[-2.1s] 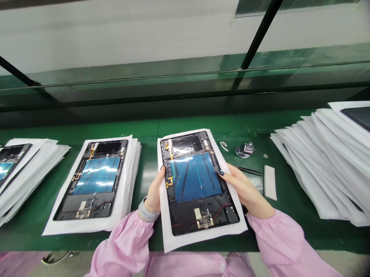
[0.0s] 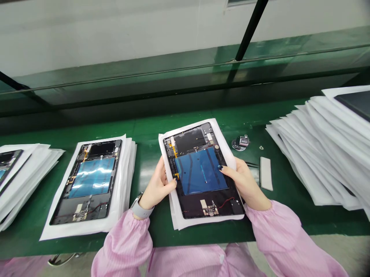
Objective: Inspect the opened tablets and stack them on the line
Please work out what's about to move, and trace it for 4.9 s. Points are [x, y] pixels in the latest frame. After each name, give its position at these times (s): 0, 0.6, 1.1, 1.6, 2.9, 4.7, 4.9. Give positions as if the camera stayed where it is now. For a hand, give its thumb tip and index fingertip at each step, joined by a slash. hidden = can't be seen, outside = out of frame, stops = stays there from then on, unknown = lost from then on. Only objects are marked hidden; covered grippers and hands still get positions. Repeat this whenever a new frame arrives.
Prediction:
black tablet shell with white foam sheet: [201, 171] [201, 173] [198, 173] [198, 173] [198, 184] [192, 180] [195, 178]
left hand: [179, 179]/[167, 149] [181, 178]/[164, 147] [179, 177]/[166, 147] [177, 177]/[167, 149] [158, 170]/[169, 167] unknown
right hand: [215, 167]/[215, 164] [215, 167]/[213, 165] [214, 167]/[212, 164] [212, 168]/[212, 166] [218, 179]/[211, 167] [209, 170]/[205, 168] [211, 166]/[209, 169]

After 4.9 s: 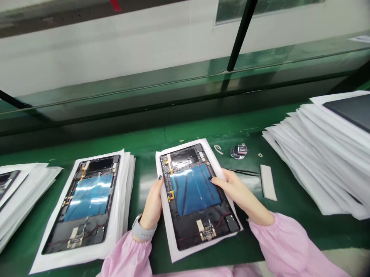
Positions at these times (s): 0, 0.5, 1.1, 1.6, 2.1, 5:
black tablet shell with white foam sheet: [195, 192] [198, 192] [193, 193] [203, 228] stops
black tablet shell with white foam sheet: [354, 110] [354, 110] [354, 110] [354, 110] [354, 110] outside
left hand: [162, 175]/[171, 173] [172, 178]/[169, 168] [172, 181]/[167, 170] [172, 182]/[168, 171] [172, 183]/[170, 173] [171, 186]/[170, 181]
right hand: [210, 178]/[209, 182] [213, 176]/[215, 177] [219, 168]/[221, 166] [237, 157]/[243, 143] [236, 154]/[239, 147] unknown

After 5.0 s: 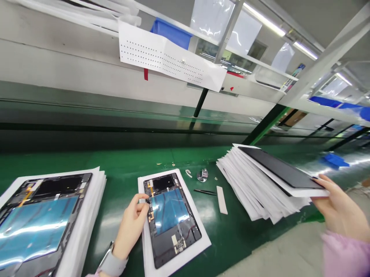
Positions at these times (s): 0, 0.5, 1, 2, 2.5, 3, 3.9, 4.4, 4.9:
black tablet shell with white foam sheet: [277, 167] [170, 197] [151, 194] [164, 194] [165, 195] [165, 195] [175, 195] [163, 190] [164, 201]
right hand: [310, 167]/[322, 169] [213, 181]/[216, 162] [196, 184]/[195, 168] [187, 187]/[182, 179] [188, 186]/[183, 175] [187, 180]/[176, 184] [185, 196]/[178, 187] [184, 194]/[183, 184] [183, 200]/[183, 192]

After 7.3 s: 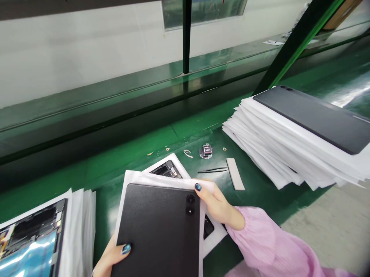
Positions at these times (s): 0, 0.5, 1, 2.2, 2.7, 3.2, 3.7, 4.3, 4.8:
black tablet shell with white foam sheet: [159, 232] [159, 233] [147, 216] [141, 210] [139, 211] [138, 211] [138, 213] [156, 218] [164, 215]
right hand: [195, 186]/[177, 190] [194, 176]/[186, 177] [172, 204]/[186, 207] [175, 228]/[158, 236] [169, 231]/[161, 242] [168, 232]/[161, 242] [172, 222]/[170, 216] [175, 196]/[175, 187] [177, 188]/[177, 184]

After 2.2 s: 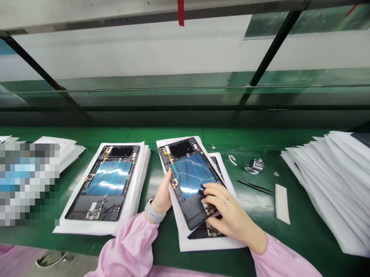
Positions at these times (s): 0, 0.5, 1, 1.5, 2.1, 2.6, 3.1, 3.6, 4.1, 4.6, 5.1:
black tablet shell with white foam sheet: [192, 178] [192, 178] [191, 178] [192, 179] [205, 190] [208, 193] [212, 191] [211, 192] [213, 196] [211, 199] [215, 196]
left hand: [173, 166]/[185, 168] [172, 165]/[183, 167] [171, 166]/[181, 167] [169, 167]/[181, 166] [178, 173]/[192, 177] [185, 176]/[193, 177] [192, 195]/[194, 178] [192, 193]/[193, 176] [189, 190]/[192, 175] [187, 187]/[191, 176] [186, 178]/[191, 172]
right hand: [213, 208]/[201, 203] [210, 206]/[205, 208] [208, 206]/[205, 208] [219, 200]/[219, 194] [226, 183]/[225, 177] [226, 179]/[223, 176] [230, 176]/[228, 176] [229, 176]/[226, 175] [228, 177]/[225, 175] [223, 179]/[222, 177] [233, 177]/[229, 168]

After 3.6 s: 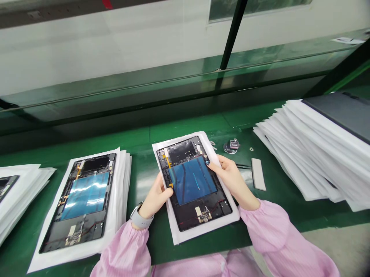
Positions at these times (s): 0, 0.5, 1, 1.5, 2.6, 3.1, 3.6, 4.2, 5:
black tablet shell with white foam sheet: [193, 182] [194, 186] [193, 189] [195, 186] [198, 188] stops
left hand: [175, 188]/[174, 171] [170, 186]/[173, 170] [166, 184]/[171, 171] [164, 176]/[171, 168] [163, 177]/[171, 174] stops
right hand: [206, 163]/[205, 162] [205, 164]/[204, 163] [202, 167]/[202, 165] [208, 163]/[206, 155] [212, 167]/[212, 156] [218, 169]/[215, 155] stops

